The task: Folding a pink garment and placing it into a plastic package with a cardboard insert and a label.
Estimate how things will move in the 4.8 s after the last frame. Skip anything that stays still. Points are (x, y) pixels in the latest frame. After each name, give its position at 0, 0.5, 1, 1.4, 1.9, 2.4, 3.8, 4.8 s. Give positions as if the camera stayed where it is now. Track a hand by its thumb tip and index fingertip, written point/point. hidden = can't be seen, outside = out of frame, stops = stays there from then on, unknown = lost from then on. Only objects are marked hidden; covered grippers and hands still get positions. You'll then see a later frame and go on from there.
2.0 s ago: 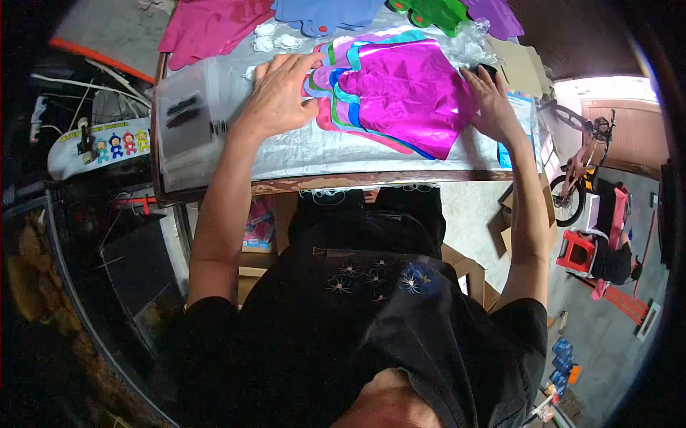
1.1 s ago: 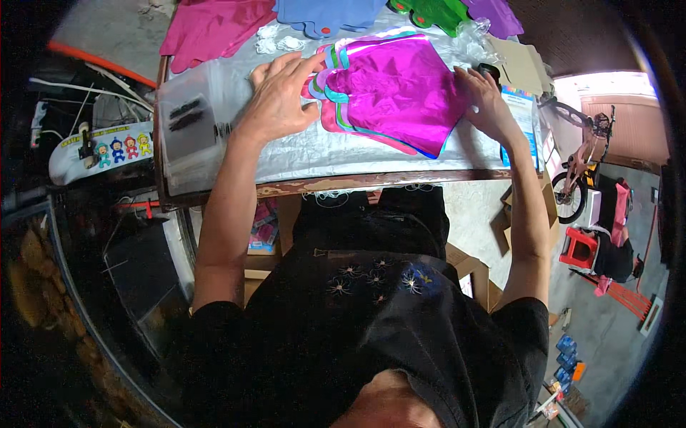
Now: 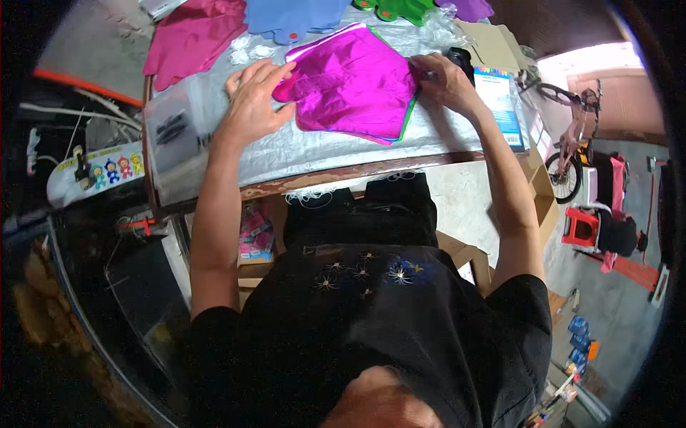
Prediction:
left hand: (287, 105)/(290, 66) (281, 107)/(273, 68) (318, 134)/(295, 93) (318, 133)/(296, 92) (333, 133)/(323, 99) (357, 133)/(354, 128) (281, 83)/(277, 73) (312, 128)/(297, 74)
right hand: (422, 84)/(411, 56) (423, 87)/(408, 55) (417, 85)/(402, 53) (414, 104)/(392, 78) (410, 78)/(400, 52) (396, 51)/(393, 46) (393, 50)/(386, 45) (411, 86)/(394, 53)

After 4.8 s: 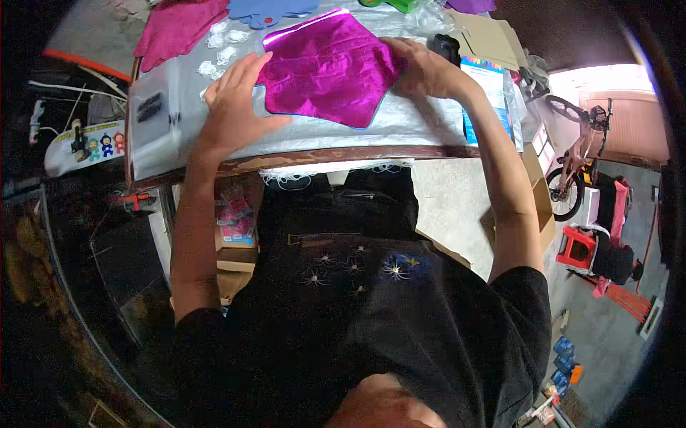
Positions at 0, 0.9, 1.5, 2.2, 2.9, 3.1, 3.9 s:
left hand: (282, 111)/(269, 56) (285, 122)/(270, 55) (289, 119)/(264, 89) (288, 120)/(272, 93) (295, 118)/(282, 104) (293, 117)/(280, 100) (292, 117)/(275, 94)
right hand: (395, 75)/(379, 39) (406, 78)/(389, 45) (388, 96)/(372, 78) (392, 52)/(385, 37) (390, 47)/(386, 40) (392, 51)/(389, 39) (398, 54)/(388, 41)

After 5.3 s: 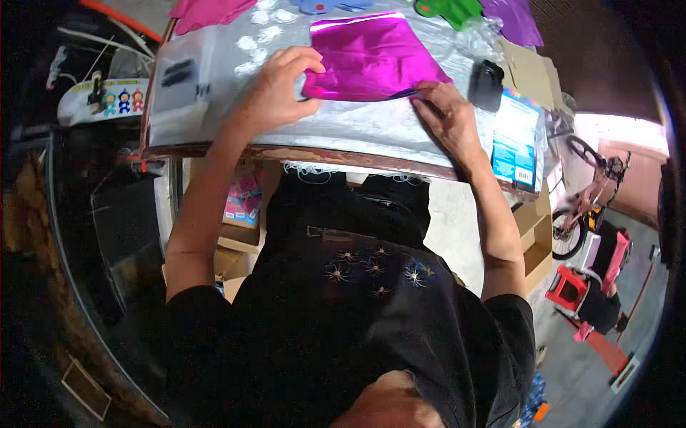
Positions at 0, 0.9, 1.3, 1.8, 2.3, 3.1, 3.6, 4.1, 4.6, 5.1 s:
stack of foil balloons with shiny magenta and pink outer layers: (370, 62) (371, 68) (375, 67) (371, 68) (373, 66) (376, 66) (378, 66) (372, 68) (373, 79) (368, 77)
left hand: (316, 90)/(317, 72) (320, 86)/(309, 86) (322, 83)/(303, 85) (320, 85)/(301, 88) (322, 85)/(303, 87) (357, 87)/(359, 76) (379, 95)/(372, 80) unknown
right hand: (416, 107)/(417, 96) (416, 106)/(422, 100) (420, 108)/(430, 107) (422, 106)/(428, 108) (386, 107)/(388, 75) (382, 133)/(401, 86) (404, 53)/(417, 29) (390, 45)/(406, 32) (407, 83)/(403, 74) (395, 105)/(388, 89)

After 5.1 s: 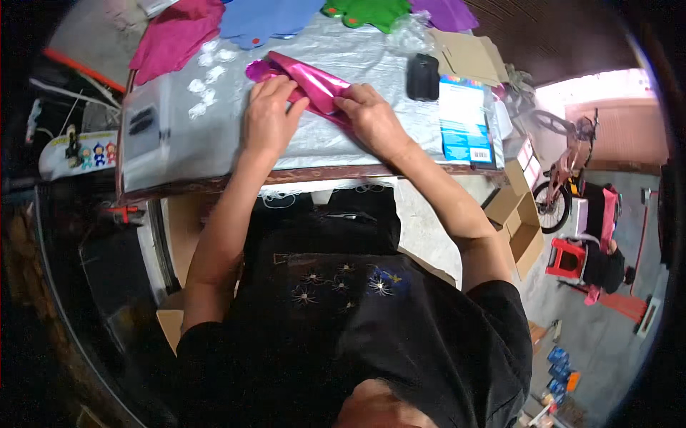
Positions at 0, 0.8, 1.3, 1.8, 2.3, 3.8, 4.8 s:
stack of foil balloons with shiny magenta and pink outer layers: (317, 92) (342, 79) (342, 77) (340, 75) (341, 80) (347, 88) (347, 87)
left hand: (308, 99)/(299, 83) (327, 77)/(336, 58) (327, 75)/(336, 51) (327, 75)/(336, 51) (339, 90)/(338, 76) (357, 104)/(349, 78) (359, 107)/(351, 81)
right hand: (347, 115)/(338, 100) (344, 117)/(345, 109) (351, 113)/(349, 104) (349, 115)/(345, 103) (352, 112)/(347, 103) (376, 131)/(398, 142) (365, 96)/(358, 84)

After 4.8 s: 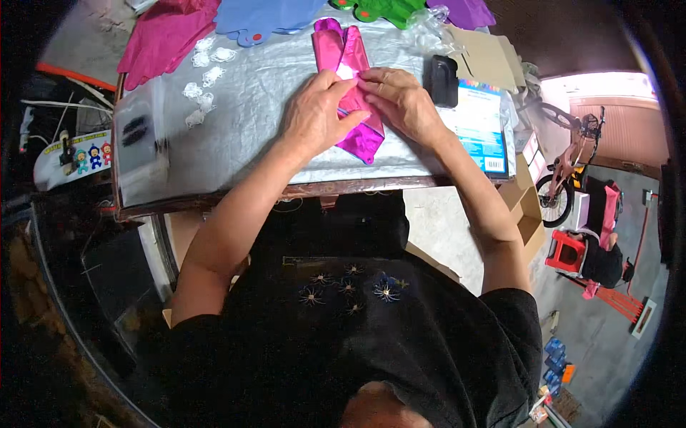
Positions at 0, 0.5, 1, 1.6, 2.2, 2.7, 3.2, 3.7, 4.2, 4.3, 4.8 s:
stack of foil balloons with shiny magenta and pink outer layers: (349, 90) (346, 91) (345, 91) (336, 96) (332, 67) (327, 66) (328, 65) (328, 63) (302, 76) (301, 77) (302, 84)
left hand: (363, 112)/(354, 83) (320, 101)/(334, 93) (316, 102)/(332, 93) (309, 115)/(318, 104) (324, 98)/(306, 103) (317, 75)/(302, 85) (316, 61)/(290, 59) (313, 48)/(289, 54) (256, 66)/(274, 67) (250, 68)/(271, 68) (252, 71)/(271, 82)
right hand: (370, 99)/(361, 87) (371, 100)/(359, 85) (368, 101)/(357, 85) (366, 110)/(352, 91) (356, 91)/(358, 89) (351, 82)/(358, 86) (349, 84)/(358, 85) (348, 81)/(358, 79) (348, 106)/(346, 98) (351, 110)/(349, 100) (346, 131)/(349, 121)

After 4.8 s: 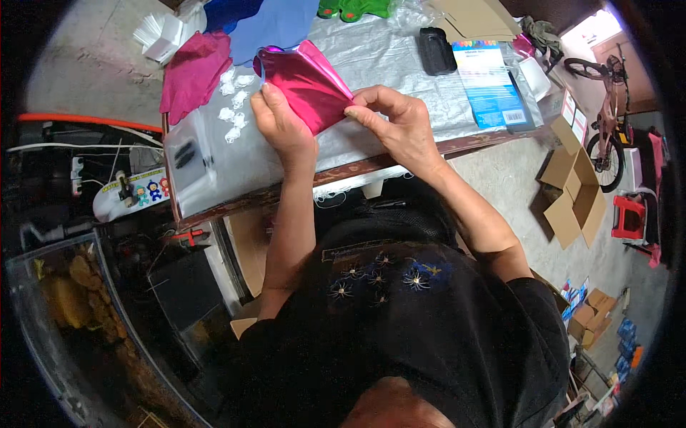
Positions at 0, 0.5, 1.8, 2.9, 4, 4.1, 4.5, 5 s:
stack of foil balloons with shiny magenta and pink outer layers: (304, 86) (313, 91) (324, 109) (327, 118) (337, 126) (336, 126) (341, 123) (354, 107)
left hand: (264, 86)/(283, 91) (270, 90)/(287, 96) (329, 95)/(316, 88) (332, 103)/(327, 94) (335, 107)/(332, 97) (336, 106)/(333, 98) (342, 106)/(339, 104) (322, 100)/(325, 93)
right hand: (350, 113)/(352, 105) (361, 108)/(358, 106) (351, 103)/(352, 98) (350, 110)/(349, 110) (359, 107)/(354, 104) (357, 106)/(354, 102) (361, 106)/(362, 103) (375, 84)/(373, 85)

